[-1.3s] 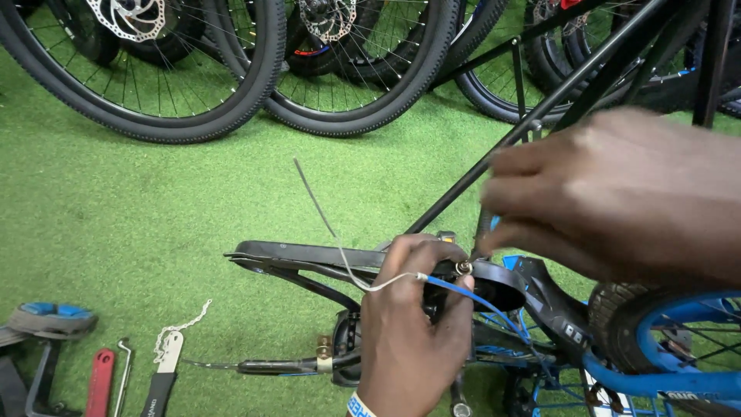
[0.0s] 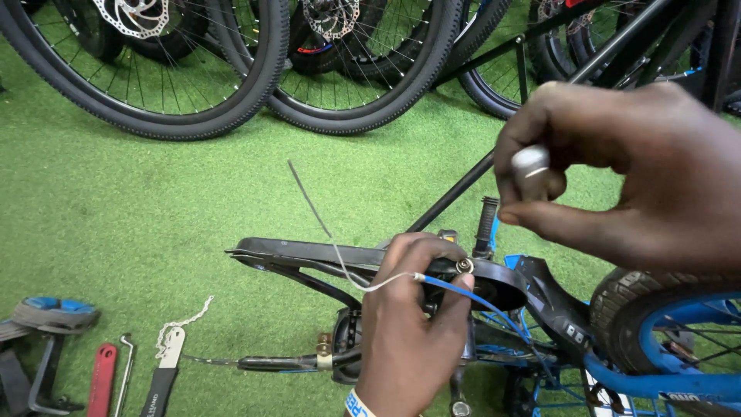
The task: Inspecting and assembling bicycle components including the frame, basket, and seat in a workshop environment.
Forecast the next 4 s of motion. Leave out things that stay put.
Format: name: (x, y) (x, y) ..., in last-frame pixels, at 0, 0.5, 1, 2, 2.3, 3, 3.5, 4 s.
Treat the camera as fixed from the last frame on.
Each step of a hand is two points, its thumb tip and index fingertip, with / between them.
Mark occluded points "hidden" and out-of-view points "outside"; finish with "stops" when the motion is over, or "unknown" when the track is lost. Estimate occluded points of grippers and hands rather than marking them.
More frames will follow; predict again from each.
silver socket wrench: (531, 174) (485, 250) (497, 242) (515, 230) (513, 234) (506, 245) (524, 219) (508, 237)
small metal bolt with washer: (464, 266) (459, 262) (463, 265) (471, 263) (468, 260) (467, 262) (475, 239) (456, 257)
left hand: (463, 279)/(464, 261) (448, 272)/(445, 253) (458, 274)/(454, 261) (461, 277)/(462, 265) (465, 280)/(461, 268) (461, 279)/(461, 260) (457, 271)/(444, 255) (450, 261)/(447, 259)
right hand: (495, 228)/(502, 196) (477, 269)/(486, 269) (482, 271)/(473, 265) (477, 258)/(480, 266) (478, 260)/(483, 268) (477, 268)/(470, 263) (483, 246)/(480, 254) (470, 258)/(461, 265)

